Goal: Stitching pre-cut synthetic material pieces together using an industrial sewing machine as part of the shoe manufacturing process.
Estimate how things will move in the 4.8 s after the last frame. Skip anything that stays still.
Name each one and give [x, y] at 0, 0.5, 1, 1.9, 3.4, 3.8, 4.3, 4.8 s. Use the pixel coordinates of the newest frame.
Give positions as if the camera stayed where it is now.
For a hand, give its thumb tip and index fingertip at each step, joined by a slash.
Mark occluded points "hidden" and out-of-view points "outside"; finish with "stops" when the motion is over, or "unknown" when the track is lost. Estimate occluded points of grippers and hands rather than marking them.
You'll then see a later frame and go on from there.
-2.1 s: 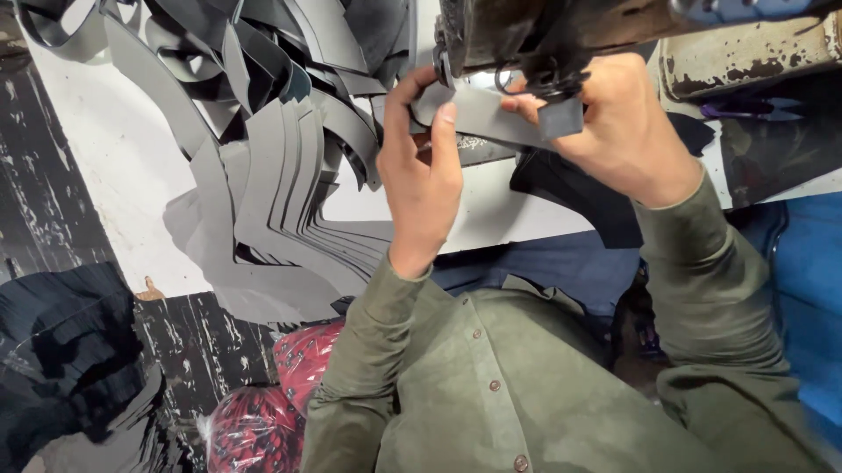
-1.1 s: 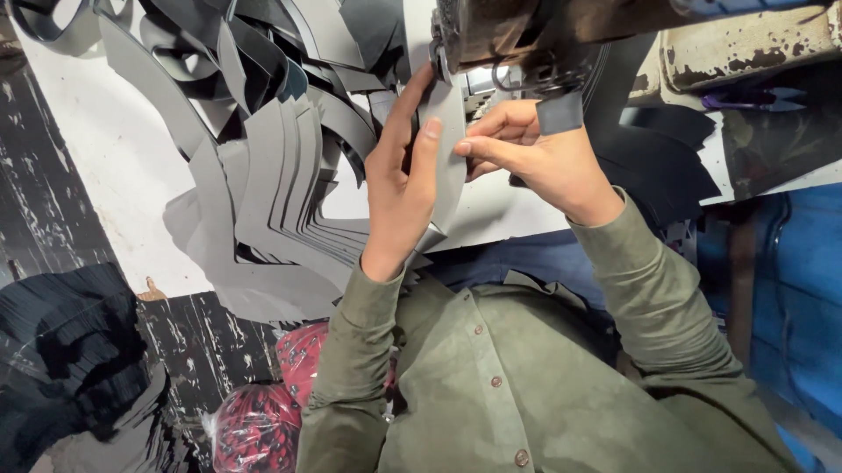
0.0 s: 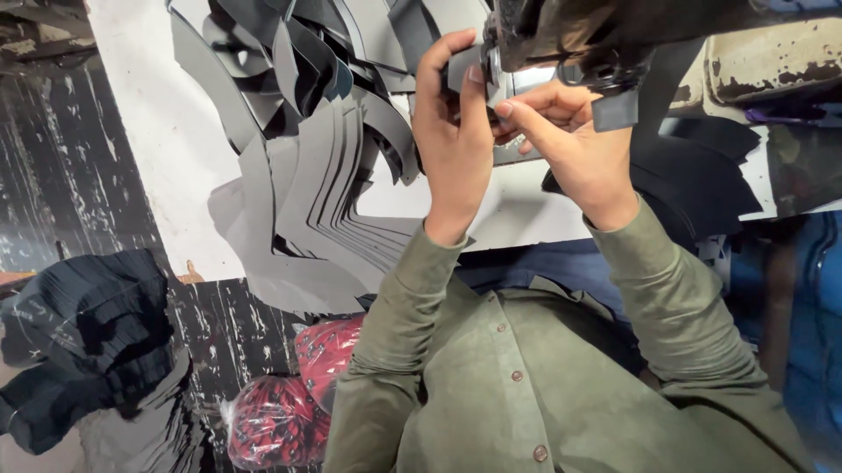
grey and black layered shoe piece: [474, 68] [449, 14] [466, 27] stops
heap of stitched grey and black pieces: [303, 59] [303, 59] [359, 30] hidden [316, 87] stops
curved black shoe piece: hidden [612, 142] [612, 142] [612, 142] [612, 142] [656, 130] [557, 194] [472, 210]
left hand: [478, 69]/[470, 38] [467, 60]/[451, 26] outside unknown
right hand: [511, 109]/[502, 109] [620, 148]/[612, 151] [626, 152]/[645, 129] [630, 157]/[678, 119] [642, 159]/[675, 135] [683, 141]/[709, 133] [629, 188]/[633, 182] [529, 203]/[529, 197]

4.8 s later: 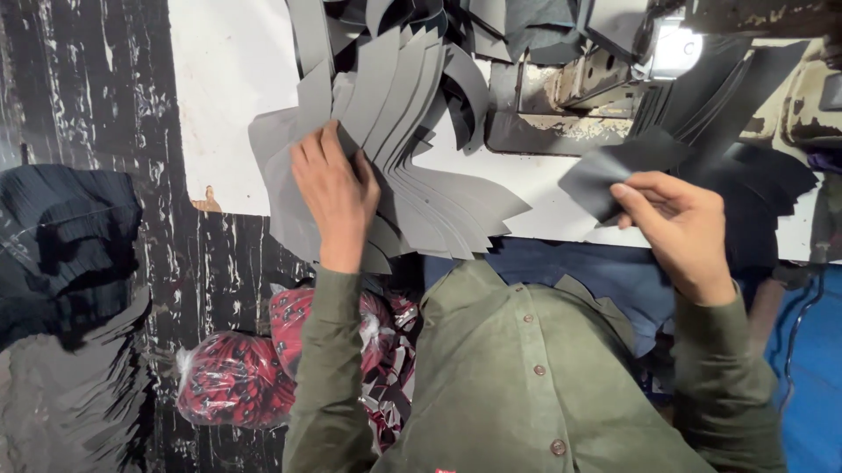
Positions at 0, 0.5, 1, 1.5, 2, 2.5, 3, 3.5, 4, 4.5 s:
grey and black layered shoe piece: [616, 20] [616, 20] [616, 20] [616, 20] outside [612, 12] hidden hidden hidden hidden
heap of stitched grey and black pieces: [441, 20] outside outside outside outside hidden hidden hidden hidden hidden
curved black shoe piece: [608, 177] [462, 17] outside outside outside [473, 99] [569, 166] [611, 219] [621, 107] [653, 63]
curved grey shoe piece: [353, 158] [346, 145] [339, 132] [342, 131] [339, 109] [340, 93] [494, 161] [584, 213] [583, 170] [601, 141]
left hand: [359, 153]/[333, 122] [355, 148]/[322, 117] [347, 145]/[314, 111] [350, 143]/[318, 111] [350, 125]/[315, 90] [351, 99]/[317, 62] [473, 172]/[468, 158] [612, 122]/[631, 107] [635, 100]/[640, 72] [648, 77]/[647, 25]
right hand: [617, 192]/[614, 187] [468, 27]/[478, 17] [463, 31]/[472, 24] [461, 1]/outside outside [503, 114]/[513, 119] [547, 190]/[545, 178] [588, 254]/[582, 250] [552, 225]/[550, 222] [583, 198]/[582, 194]

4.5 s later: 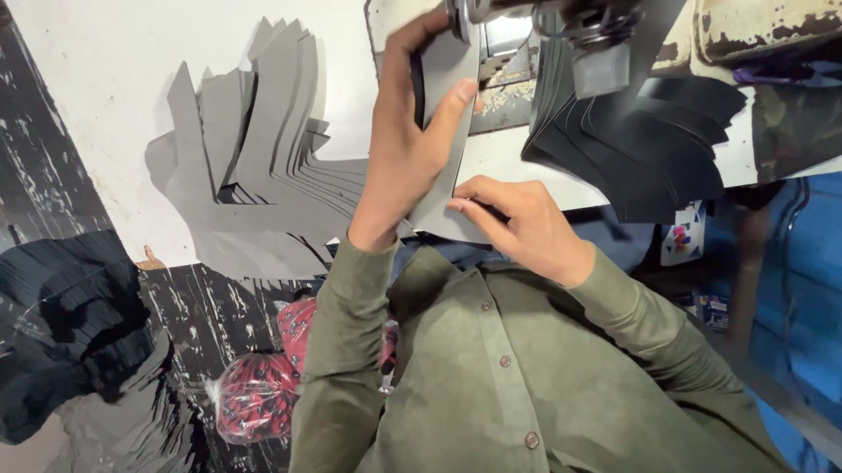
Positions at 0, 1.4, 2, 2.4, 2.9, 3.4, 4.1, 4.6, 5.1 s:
curved grey shoe piece: [447, 151] [482, 95] [454, 100] [444, 76] [411, 30] hidden hidden [413, 37] [413, 37]
curved black shoe piece: hidden hidden hidden hidden [650, 131] [654, 104] [502, 126] [403, 234] [398, 253]
curved grey shoe piece: hidden hidden hidden hidden [241, 182] [238, 182] [136, 250] [365, 202] [402, 241]
curved grey shoe piece with blue face: hidden hidden hidden hidden hidden hidden [233, 132] [304, 89] [304, 89]
left hand: [462, 80]/[439, 27] [437, 38]/outside [445, 93]/[432, 40] [445, 93]/[438, 45] [434, 18]/outside [278, 156]/[250, 139] [155, 225]/[142, 227] [388, 205]/[389, 187] [412, 159]/[432, 119]
right hand: [458, 206]/[459, 200] [503, 100]/[509, 92] [484, 116]/[480, 116] [484, 89]/[481, 88] [522, 80]/[509, 73] [682, 120]/[698, 107] [529, 136]/[530, 129] [420, 213]/[419, 200] [463, 255]/[454, 245]

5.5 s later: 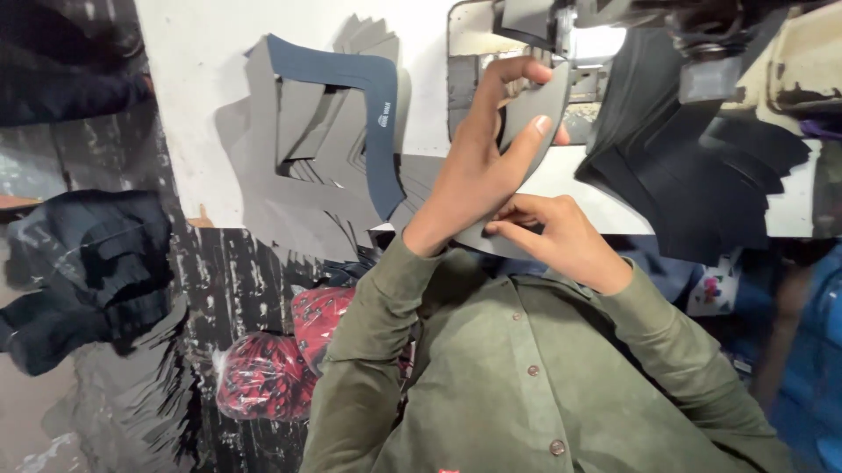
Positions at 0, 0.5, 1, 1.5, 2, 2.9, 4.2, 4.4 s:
curved black shoe piece: [503, 125] [507, 100] [521, 79] [515, 105] [522, 117] [542, 71] hidden hidden
curved grey shoe piece: [520, 171] [509, 171] [529, 142] [536, 131] [555, 106] [552, 101] [524, 35] [555, 37]
curved black shoe piece: hidden hidden hidden hidden hidden hidden [744, 162] [697, 148]
left hand: [542, 125]/[543, 75] [549, 98]/[548, 61] [561, 87]/[549, 32] [541, 108]/[527, 59] [544, 119]/[528, 75] [550, 63]/[542, 14] [544, 26]/[537, 12] [486, 52]/[464, 9]
right hand: [499, 229]/[493, 221] [500, 220]/[499, 216] [527, 203]/[525, 199] [557, 158]/[556, 151] [601, 107]/[615, 90] [565, 121]/[559, 122] [605, 93]/[598, 85] [680, 148]/[715, 139]

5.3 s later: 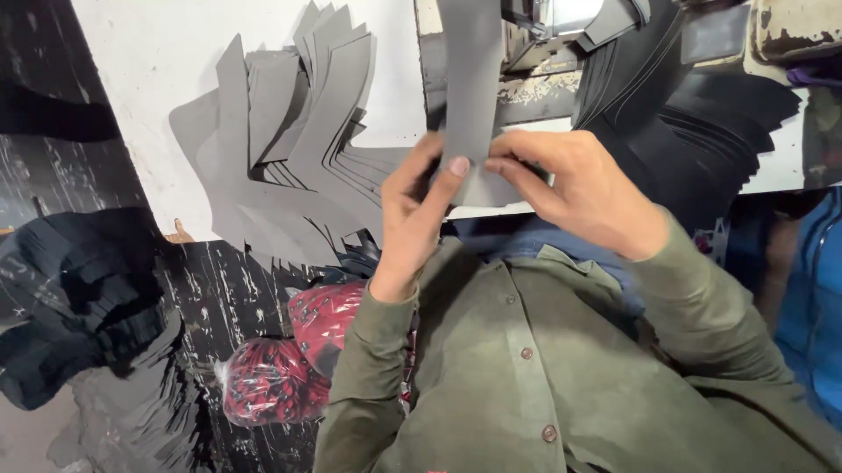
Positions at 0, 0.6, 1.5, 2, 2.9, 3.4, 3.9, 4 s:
curved grey shoe piece with blue face: [471, 138] [495, 154] [496, 121] [510, 91] [522, 69] [507, 65] [495, 46] [495, 41]
curved black shoe piece: [524, 168] [527, 182] [474, 68] [487, 134] [494, 38] [475, 66] [466, 53] [465, 46]
left hand: [458, 162]/[464, 143] [506, 100]/[508, 38] [509, 58]/[495, 8] [514, 111]/[495, 62] [501, 25]/outside [492, 69]/[482, 15] [498, 68]/[494, 17] [498, 59]/[493, 12]
right hand: [498, 178]/[492, 165] [491, 218]/[488, 212] [515, 172]/[511, 164] [541, 100]/[544, 90] [538, 91]/[529, 88] [529, 83]/[521, 87] [529, 66]/[520, 65] [530, 62]/[519, 62]

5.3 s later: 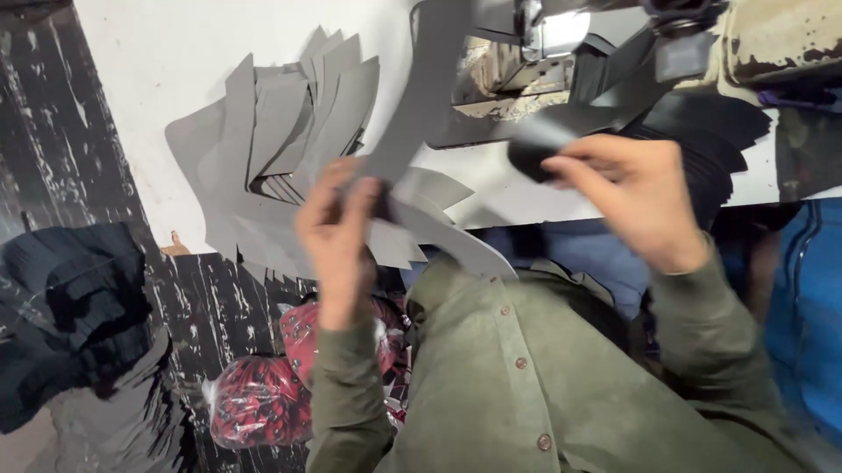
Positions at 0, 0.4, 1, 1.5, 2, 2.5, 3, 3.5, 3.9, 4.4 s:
curved grey shoe piece: [388, 171] [496, 206] [507, 173] [494, 159] [501, 138] [520, 108] [540, 71] [525, 93] [514, 88] [506, 65]
curved black shoe piece: [553, 142] [471, 211] [489, 115] [479, 88] [477, 75] [482, 75] [487, 76] [492, 76] [478, 99] [507, 126]
left hand: [371, 185]/[369, 173] [470, 131]/[500, 108] [516, 106]/[529, 61] [511, 75]/[510, 53] [512, 71]/[501, 38] [522, 141]/[502, 97] [514, 72]/[502, 36] [507, 67]/[499, 18] [501, 94]/[492, 42] [503, 91]/[499, 44]
right hand: [561, 167]/[558, 158] [522, 240]/[514, 231] [493, 238]/[493, 237] [490, 223]/[486, 219] [511, 193]/[509, 189] [549, 119]/[549, 111] [583, 76]/[595, 57] [538, 128]/[531, 124] [532, 124]/[522, 123] [534, 100]/[522, 105]

